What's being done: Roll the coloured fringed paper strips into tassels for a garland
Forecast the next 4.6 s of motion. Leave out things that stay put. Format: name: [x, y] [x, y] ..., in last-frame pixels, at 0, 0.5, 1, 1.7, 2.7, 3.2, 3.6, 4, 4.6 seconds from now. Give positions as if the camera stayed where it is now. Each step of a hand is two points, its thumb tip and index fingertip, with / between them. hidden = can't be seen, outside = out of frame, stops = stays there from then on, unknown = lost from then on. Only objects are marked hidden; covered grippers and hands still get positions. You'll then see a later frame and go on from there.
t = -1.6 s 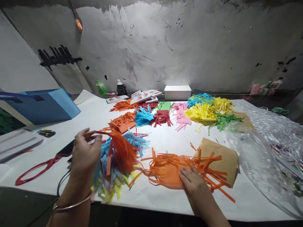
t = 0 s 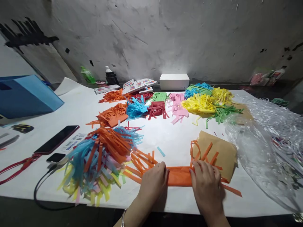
orange fringed tissue paper strip: [179, 176] [178, 180] [175, 185] [177, 192] [176, 204] [177, 209] [176, 209] outside outside
left hand: [165, 170]/[164, 174] [174, 186]/[176, 181] [161, 178]/[162, 184] [173, 212]/[171, 200] [169, 201]/[171, 208] [166, 205]/[169, 213] [167, 203]/[168, 209] outside outside
right hand: [194, 169]/[192, 164] [184, 186]/[177, 185] [190, 179]/[188, 186] [177, 215]/[181, 197] [192, 208]/[180, 202] [192, 206]/[187, 211] [186, 216]/[179, 210] outside outside

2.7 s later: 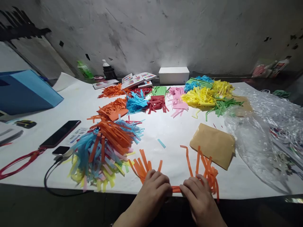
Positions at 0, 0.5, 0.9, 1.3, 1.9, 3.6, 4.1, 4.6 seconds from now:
orange fringed tissue paper strip: [176, 189] [176, 192] [175, 192] [195, 215] [253, 226] hidden hidden [279, 223]
left hand: [169, 186]/[171, 193] [167, 190]/[169, 196] [167, 189]/[169, 194] [194, 218]/[191, 220] [252, 224]/[242, 222] [256, 162]/[258, 167] [252, 153]/[252, 156] [283, 206]/[268, 197]
right hand: [190, 192]/[179, 187] [191, 190]/[186, 194] [185, 198]/[178, 194] [212, 225]/[197, 216] outside unknown

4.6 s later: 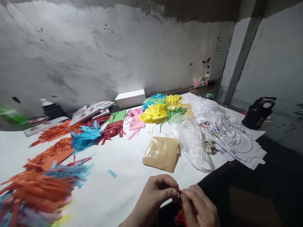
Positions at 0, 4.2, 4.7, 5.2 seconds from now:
orange fringed tissue paper strip: [181, 208] hidden hidden [27, 179]
long white ribbon: hidden [180, 194] [135, 182] [149, 167]
right hand: [184, 196]/[179, 200] [174, 199]/[172, 186] [138, 193]/[144, 197] [215, 168]/[213, 176]

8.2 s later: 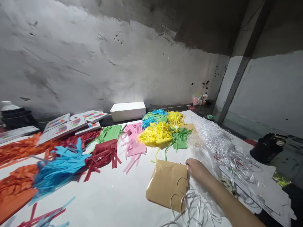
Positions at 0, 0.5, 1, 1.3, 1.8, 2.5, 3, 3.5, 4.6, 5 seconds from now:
long white ribbon: hidden hidden [184, 225] outside outside outside outside outside [194, 214] outside
thin red threading needle: hidden [175, 168] [162, 204] outside outside hidden hidden hidden outside outside
right hand: [184, 168]/[185, 166] [178, 167]/[179, 165] [174, 165]/[177, 163] outside outside outside unknown

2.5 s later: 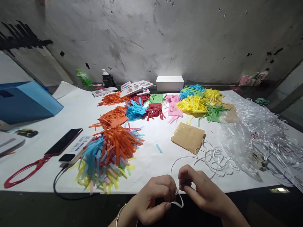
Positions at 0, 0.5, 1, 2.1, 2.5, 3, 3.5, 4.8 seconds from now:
thin red threading needle: [179, 189] [180, 187] [179, 188] [202, 197] [191, 201] [176, 207] [178, 201] [184, 212]
left hand: [174, 206]/[175, 220] [171, 191]/[178, 199] [170, 182]/[172, 183] [184, 198]/[184, 202] [187, 226]/outside [181, 212]/outside [180, 206]/[188, 211] [185, 209]/[187, 215]
right hand: [186, 188]/[181, 184] [188, 188]/[184, 188] [187, 186]/[184, 189] [209, 195]/[210, 196] [195, 224]/outside [190, 217]/outside [189, 220]/outside outside

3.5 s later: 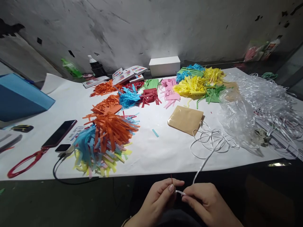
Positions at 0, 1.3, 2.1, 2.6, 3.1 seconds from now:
thin red threading needle: [172, 180] [177, 189] [173, 184] [177, 184] [178, 188]
right hand: [183, 196]/[183, 206] [189, 206]/[181, 209] [190, 194]/[183, 187] [185, 192]/[181, 199] [187, 194]/[181, 195]

